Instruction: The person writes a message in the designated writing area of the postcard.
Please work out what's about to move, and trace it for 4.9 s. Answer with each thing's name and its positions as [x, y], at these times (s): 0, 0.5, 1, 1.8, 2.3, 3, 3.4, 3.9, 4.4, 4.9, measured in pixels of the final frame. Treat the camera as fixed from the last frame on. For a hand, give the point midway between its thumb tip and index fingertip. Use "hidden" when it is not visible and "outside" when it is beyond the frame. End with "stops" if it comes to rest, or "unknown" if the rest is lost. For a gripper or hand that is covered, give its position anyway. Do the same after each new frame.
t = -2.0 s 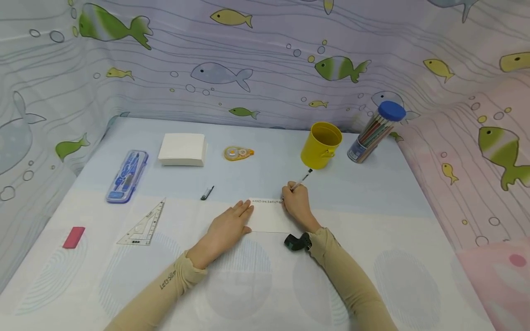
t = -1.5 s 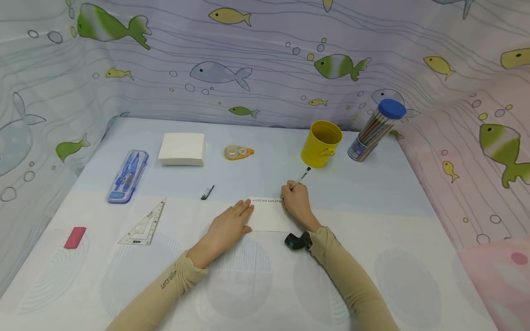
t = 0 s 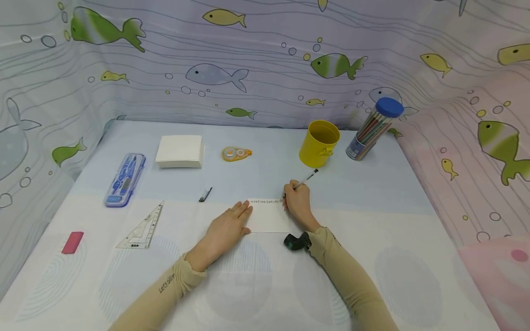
clear pen with black grip: [299, 185] [300, 185] [299, 185] [300, 186] [300, 186] [301, 185] [301, 185] [297, 187] [290, 193] [287, 195]
clear pen cap with black clip: [205, 194] [205, 194] [205, 194] [205, 194] [207, 193] [209, 196] [225, 193] [242, 195] [253, 202] [256, 203]
left hand: [245, 221] [245, 221] [245, 221] [202, 190] [197, 195] [197, 199] [215, 196] [232, 199] [242, 206] [245, 208]
right hand: [285, 192] [283, 189] [282, 187] [280, 187] [280, 188] [281, 186] [280, 184] [275, 187] [266, 195] [263, 199]

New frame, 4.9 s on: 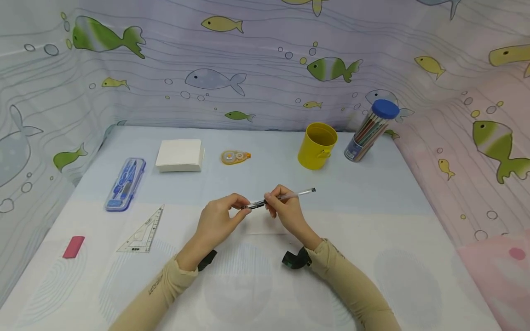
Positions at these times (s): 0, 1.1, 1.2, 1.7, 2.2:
clear pen with black grip: [286, 197] [278, 203] [277, 202] [273, 197] [270, 200]
clear pen cap with black clip: [255, 205] [251, 202] [250, 200] [246, 198] [250, 201]
left hand: [244, 210] [243, 203] stops
right hand: [262, 200] [269, 198] [273, 195] [272, 199] [269, 202]

